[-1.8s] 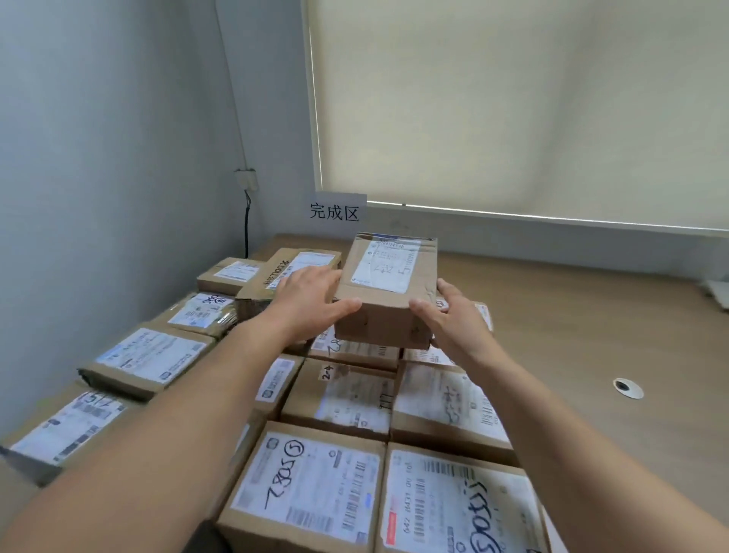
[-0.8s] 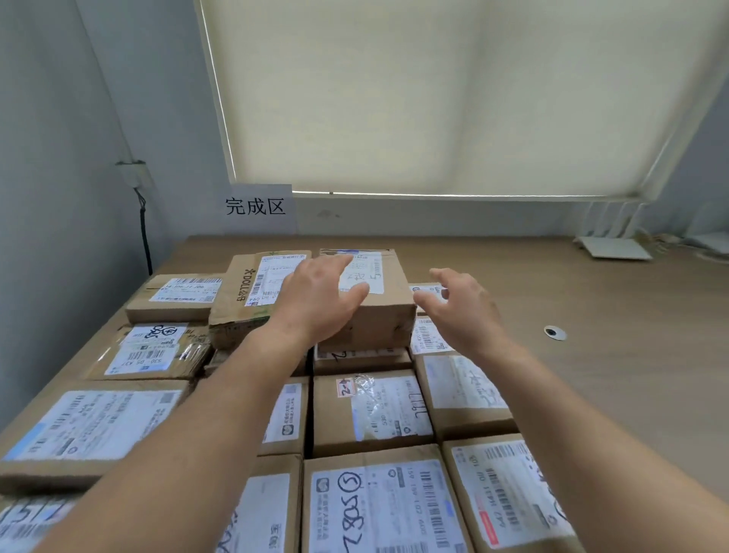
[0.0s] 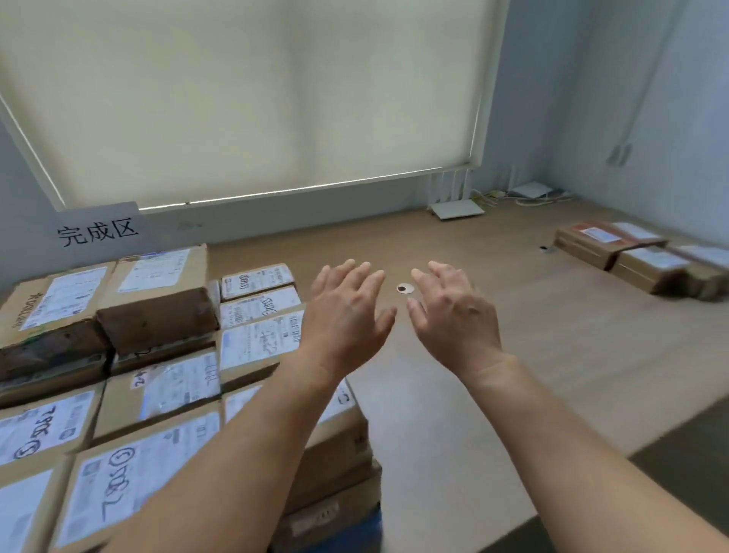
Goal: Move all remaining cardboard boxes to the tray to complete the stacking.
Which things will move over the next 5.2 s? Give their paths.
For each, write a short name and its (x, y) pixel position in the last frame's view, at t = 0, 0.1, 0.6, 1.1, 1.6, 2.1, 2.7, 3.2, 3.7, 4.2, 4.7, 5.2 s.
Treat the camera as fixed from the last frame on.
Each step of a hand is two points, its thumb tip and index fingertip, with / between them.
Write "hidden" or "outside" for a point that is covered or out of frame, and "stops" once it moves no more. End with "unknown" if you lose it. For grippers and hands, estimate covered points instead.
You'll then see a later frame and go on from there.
long narrow cardboard box with yellow-marked label: (702, 279) (702, 279) (702, 279) (702, 279) (702, 279) (702, 279) (702, 279) (702, 279) (688, 261) outside outside outside
left hand: (397, 297)/(383, 257) (438, 315)/(422, 270) (640, 399)/(607, 341) outside outside outside/(716, 243) outside/(706, 240) (708, 267)/(682, 266) (708, 280)/(675, 269) outside outside outside
right hand: (414, 314)/(420, 285) (448, 331)/(454, 298) (638, 407)/(660, 363) outside outside outside outside (717, 262)/(708, 257) (716, 275)/(700, 265) outside outside outside

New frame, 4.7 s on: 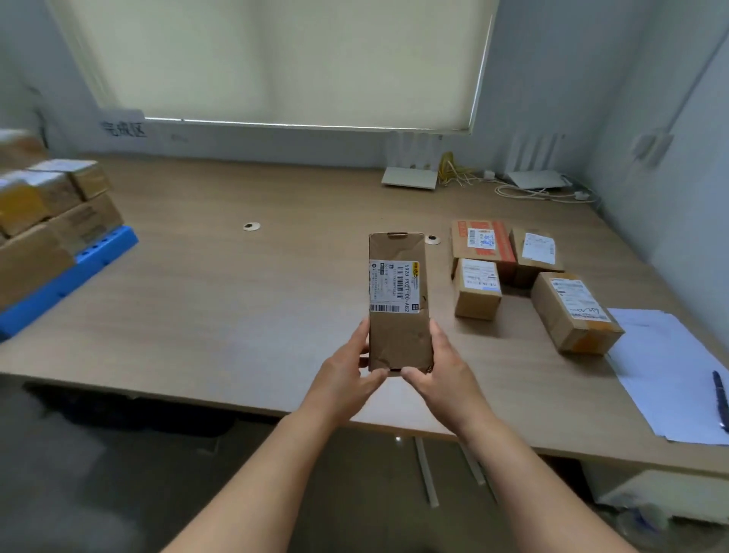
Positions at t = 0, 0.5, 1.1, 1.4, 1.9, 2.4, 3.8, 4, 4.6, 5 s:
long narrow cardboard box with yellow-marked label: (399, 302) (233, 318) (83, 265) (72, 204) (35, 161) outside (22, 157) stops
left hand: (392, 365)/(377, 304) (217, 395)/(192, 328) (65, 316)/(36, 269) (44, 238)/(20, 198) outside outside outside outside outside outside/(33, 196)
right hand: (396, 365)/(420, 309) (243, 392)/(254, 321) (79, 318)/(90, 265) (67, 244)/(82, 202) (22, 194)/(44, 158) outside outside outside outside/(4, 135) (50, 235)/(57, 207)

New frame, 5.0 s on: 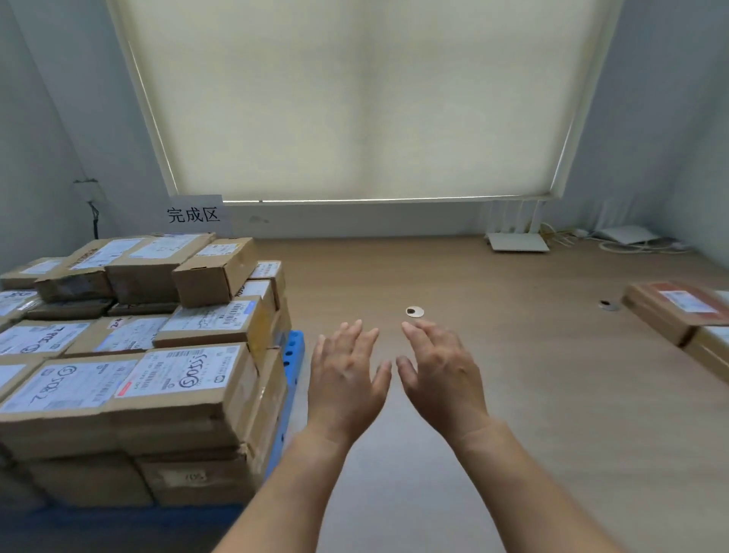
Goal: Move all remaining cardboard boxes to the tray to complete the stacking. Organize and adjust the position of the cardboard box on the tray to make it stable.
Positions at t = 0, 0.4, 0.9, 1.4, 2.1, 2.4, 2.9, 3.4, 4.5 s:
cardboard box with orange tape: (722, 296) (722, 296) (722, 296) (722, 296) (722, 296) (722, 296) outside outside outside
left hand: (392, 357)/(376, 328) (559, 409)/(532, 359) outside outside outside outside outside outside outside
right hand: (402, 377)/(407, 339) (565, 430)/(578, 384) outside outside outside outside outside outside outside

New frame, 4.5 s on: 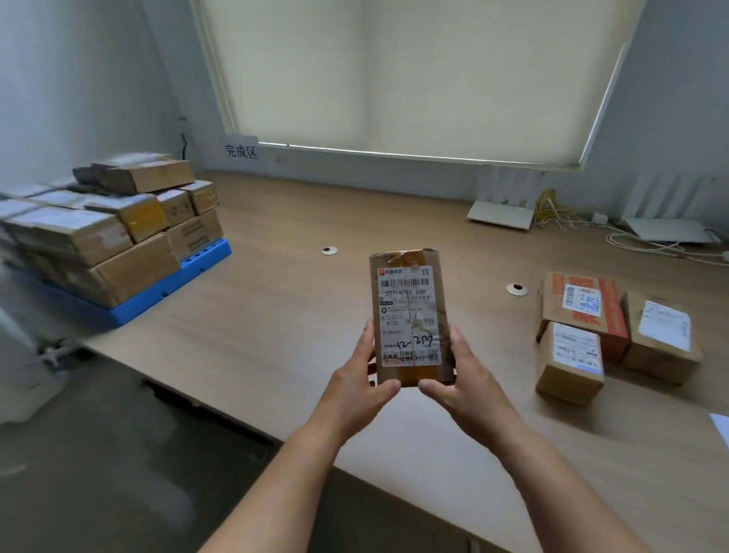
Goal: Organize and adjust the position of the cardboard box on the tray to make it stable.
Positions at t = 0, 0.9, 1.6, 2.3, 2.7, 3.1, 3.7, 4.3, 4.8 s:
cardboard box with orange tape: (410, 317) (71, 314) outside outside outside outside (47, 143) (68, 150) (62, 150)
left hand: (402, 376)/(376, 311) (54, 372)/(9, 329) outside outside outside outside (28, 156)/(33, 140) (49, 157)/(61, 144) (44, 151)/(54, 143)
right hand: (416, 379)/(438, 316) (77, 368)/(103, 300) outside outside outside outside (32, 154)/(52, 149) (57, 156)/(75, 146) (53, 156)/(68, 146)

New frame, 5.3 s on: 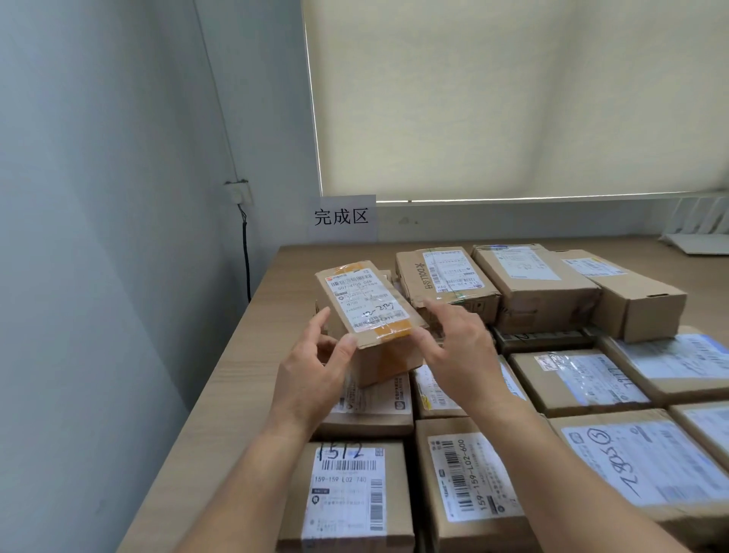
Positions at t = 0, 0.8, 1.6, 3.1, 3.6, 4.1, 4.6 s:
cardboard box with orange tape: (370, 316) (366, 320) (402, 328) (551, 336) stops
left hand: (350, 332)/(330, 300) (312, 285)/(300, 275) (345, 347)/(340, 303) (550, 354)/(492, 308) outside outside unknown
right hand: (412, 322)/(422, 296) (401, 320)/(422, 332) (458, 315)/(461, 310) (702, 353)/(699, 324) outside outside unknown

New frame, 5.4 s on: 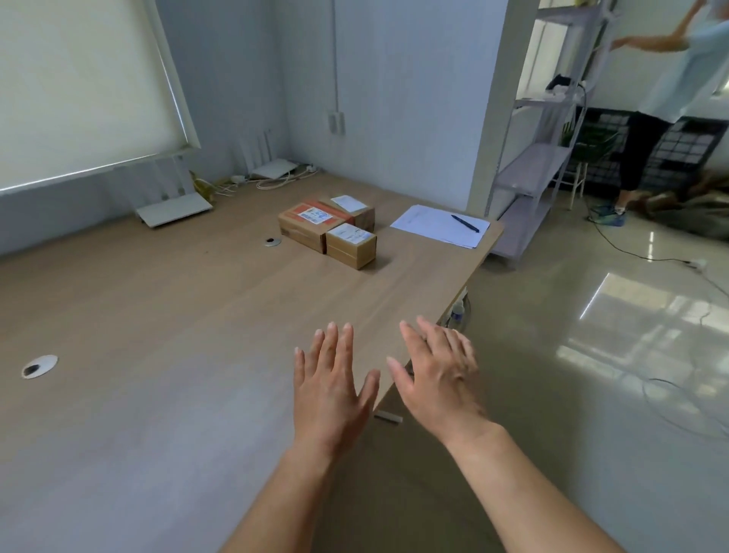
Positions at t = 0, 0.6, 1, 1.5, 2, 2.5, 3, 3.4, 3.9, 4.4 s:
small cardboard box with blue-marked label: (351, 245) (351, 245) (351, 245) (353, 241) (337, 239) (263, 293) outside hidden hidden hidden
left hand: (375, 365)/(343, 313) (344, 261)/(318, 246) (354, 234)/(330, 231) (363, 247)/(345, 239) (352, 251)/(323, 234) (291, 317)/(245, 289) outside unknown
right hand: (391, 368)/(406, 337) (367, 250)/(374, 228) (372, 224)/(374, 212) (372, 242)/(367, 241) (360, 248)/(349, 231) (299, 304)/(277, 277) outside/(67, 527) outside unknown

